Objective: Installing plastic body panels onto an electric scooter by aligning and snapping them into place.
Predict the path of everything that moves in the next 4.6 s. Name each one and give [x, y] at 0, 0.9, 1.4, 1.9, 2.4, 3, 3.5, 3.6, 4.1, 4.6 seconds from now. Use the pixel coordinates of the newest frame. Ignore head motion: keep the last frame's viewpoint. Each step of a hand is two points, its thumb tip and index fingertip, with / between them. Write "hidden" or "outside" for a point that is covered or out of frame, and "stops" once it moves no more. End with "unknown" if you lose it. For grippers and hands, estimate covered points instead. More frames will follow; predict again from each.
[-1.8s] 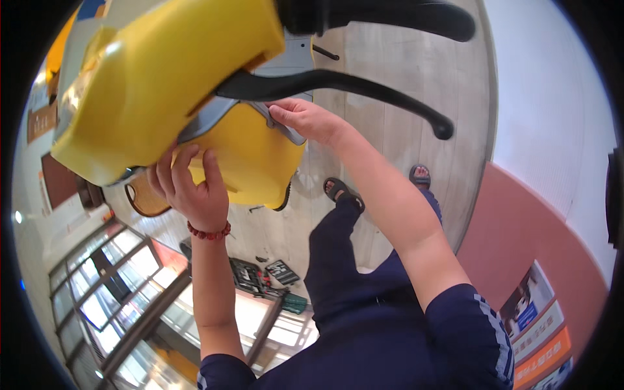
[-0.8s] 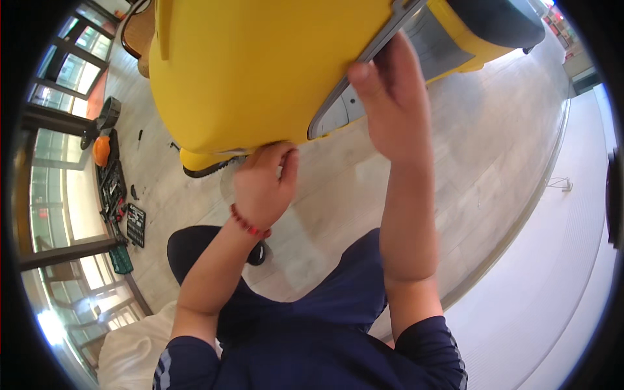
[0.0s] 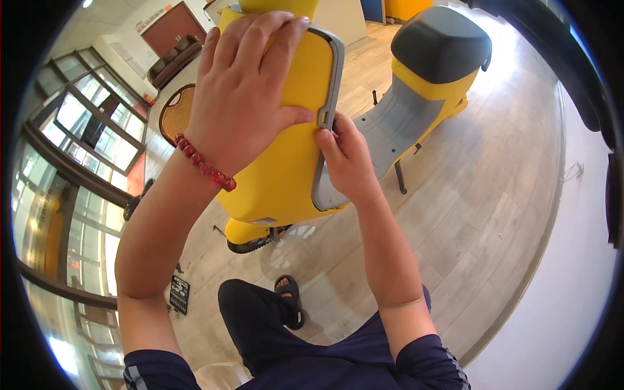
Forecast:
yellow plastic scooter front panel: [273, 161] [269, 138] [265, 143] [258, 141] [260, 135] [260, 129] [256, 134] [256, 133] [257, 133] [260, 135]
left hand: [290, 107]/[304, 21] [323, 242]/[339, 224] [302, 234]/[320, 211] [312, 221]/[311, 213] [306, 228]/[302, 225] [319, 221]/[315, 217] [306, 33]/[318, 15] [339, 34]/[329, 27] [354, 20]/[312, 25] [365, 14]/[319, 25]
right hand: [318, 131]/[318, 113] [318, 126]/[320, 113] [318, 123]/[321, 112] [315, 122]/[320, 107] [315, 128]/[316, 110] [293, 106]/[318, 81] [288, 108]/[312, 89] [282, 107]/[313, 91] [286, 100]/[310, 98] [284, 91]/[306, 95]

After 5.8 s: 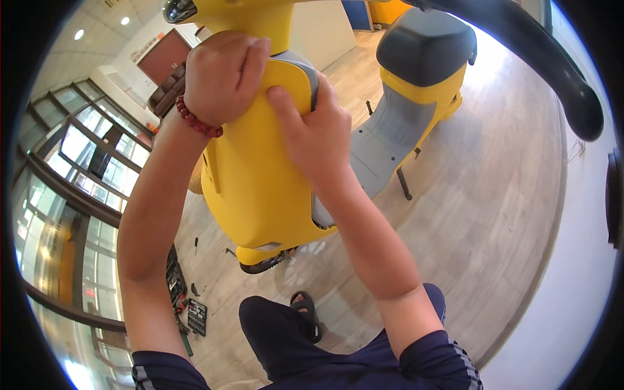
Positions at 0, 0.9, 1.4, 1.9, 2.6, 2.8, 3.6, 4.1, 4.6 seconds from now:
yellow plastic scooter front panel: [255, 161] [268, 159] [272, 163] [286, 139] [288, 128] [288, 135] [286, 179] [277, 195] [281, 200]
left hand: [265, 42]/[252, 58] [289, 31]/[266, 56] [317, 65]/[306, 64] [318, 43]/[304, 48] [319, 41]/[301, 49] [323, 48]/[306, 54] [315, 129]/[307, 106] [309, 145]/[306, 127] [305, 125]/[300, 108]
right hand: [275, 94]/[310, 80] [289, 154]/[299, 147] [268, 168]/[286, 139] [279, 153]/[294, 147] [276, 152]/[294, 150] [278, 150]/[291, 147] [280, 144]/[295, 143] [263, 167]/[291, 151] [310, 234]/[328, 195]

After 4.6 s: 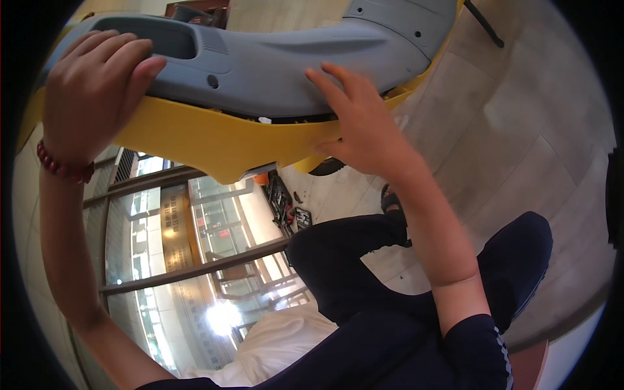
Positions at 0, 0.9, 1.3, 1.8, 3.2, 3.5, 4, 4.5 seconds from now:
yellow plastic scooter front panel: [200, 141] [280, 154] [305, 140] [327, 139] [247, 153] [255, 154] [275, 159] [299, 152]
left hand: [140, 58]/[137, 42] [307, 134]/[327, 76] [306, 125]/[323, 77] [329, 131]/[341, 84] [366, 99]/[385, 66] [370, 102]/[387, 70] [389, 106]/[400, 83] [381, 122]/[385, 120]
right hand: [320, 138]/[313, 75] [360, 116]/[342, 110] [375, 101]/[349, 93] [402, 102]/[378, 94] [409, 89]/[383, 80] [410, 89]/[386, 85] [415, 89]/[396, 89] [404, 94]/[402, 93]

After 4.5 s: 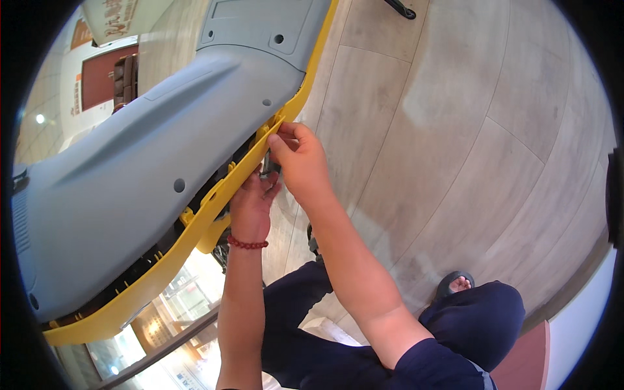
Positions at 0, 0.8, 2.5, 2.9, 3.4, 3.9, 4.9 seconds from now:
yellow plastic scooter front panel: [171, 258] [177, 248] [175, 246] [152, 276] [154, 275] [155, 272] [109, 300]
left hand: [259, 175]/[265, 167] [253, 158]/[246, 148] [226, 187]/[206, 168] [161, 289]/[134, 226] [163, 296]/[129, 232] [174, 288]/[141, 223] [194, 268]/[197, 253]
right hand: [272, 132]/[274, 128] [269, 133]/[284, 115] [283, 113]/[268, 90] [224, 206]/[189, 151] [222, 181]/[198, 154] [221, 180]/[199, 153] [228, 177]/[202, 145]

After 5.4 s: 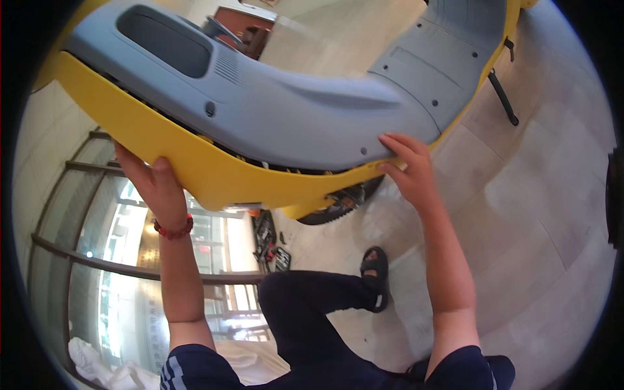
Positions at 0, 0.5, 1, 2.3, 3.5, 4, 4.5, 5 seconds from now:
yellow plastic scooter front panel: [200, 166] [266, 129] [371, 36] [346, 46] [168, 113] [165, 103] [175, 100] [182, 88]
left hand: [158, 153]/[122, 125] [193, 176]/[155, 152] [391, 284]/[393, 277] [285, 208]/[255, 194] [166, 64]/[168, 14] [157, 70]/[177, 33] [174, 47]/[169, 6] [198, 46]/outside
right hand: [385, 166]/[386, 139] [394, 160]/[391, 131] [441, 150]/[442, 135] [426, 160]/[423, 138] [147, 64]/[158, 29] [154, 58]/[155, 32] [136, 58]/[145, 35] [158, 49]/[153, 24]

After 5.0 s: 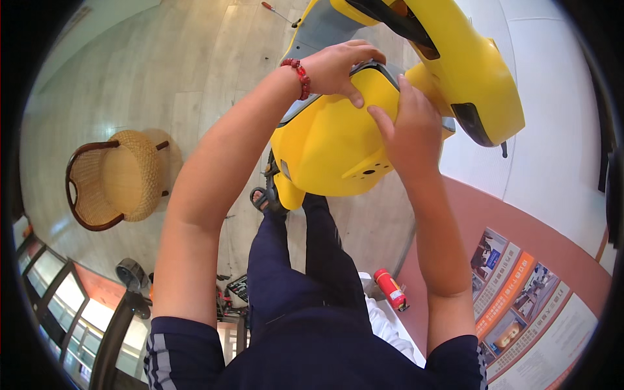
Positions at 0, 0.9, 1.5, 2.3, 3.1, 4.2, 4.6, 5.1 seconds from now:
yellow plastic scooter front panel: [341, 141] [338, 143] [340, 142] [321, 137] [332, 138] [359, 136] [357, 128] [353, 134]
left hand: [359, 99]/[384, 61] [261, 154]/[265, 125] [227, 265]/[222, 257] [154, 191]/[155, 190] [263, 45]/[279, 45] [402, 103]/[419, 94] [417, 109]/[425, 107] [418, 103]/[430, 99]
right hand: [386, 106]/[403, 84] [411, 83]/[414, 98] [404, 81]/[410, 95] [392, 88]/[395, 101] [388, 90]/[392, 99] [336, 201]/[336, 193] [332, 201]/[333, 201] [291, 178]/[294, 177]

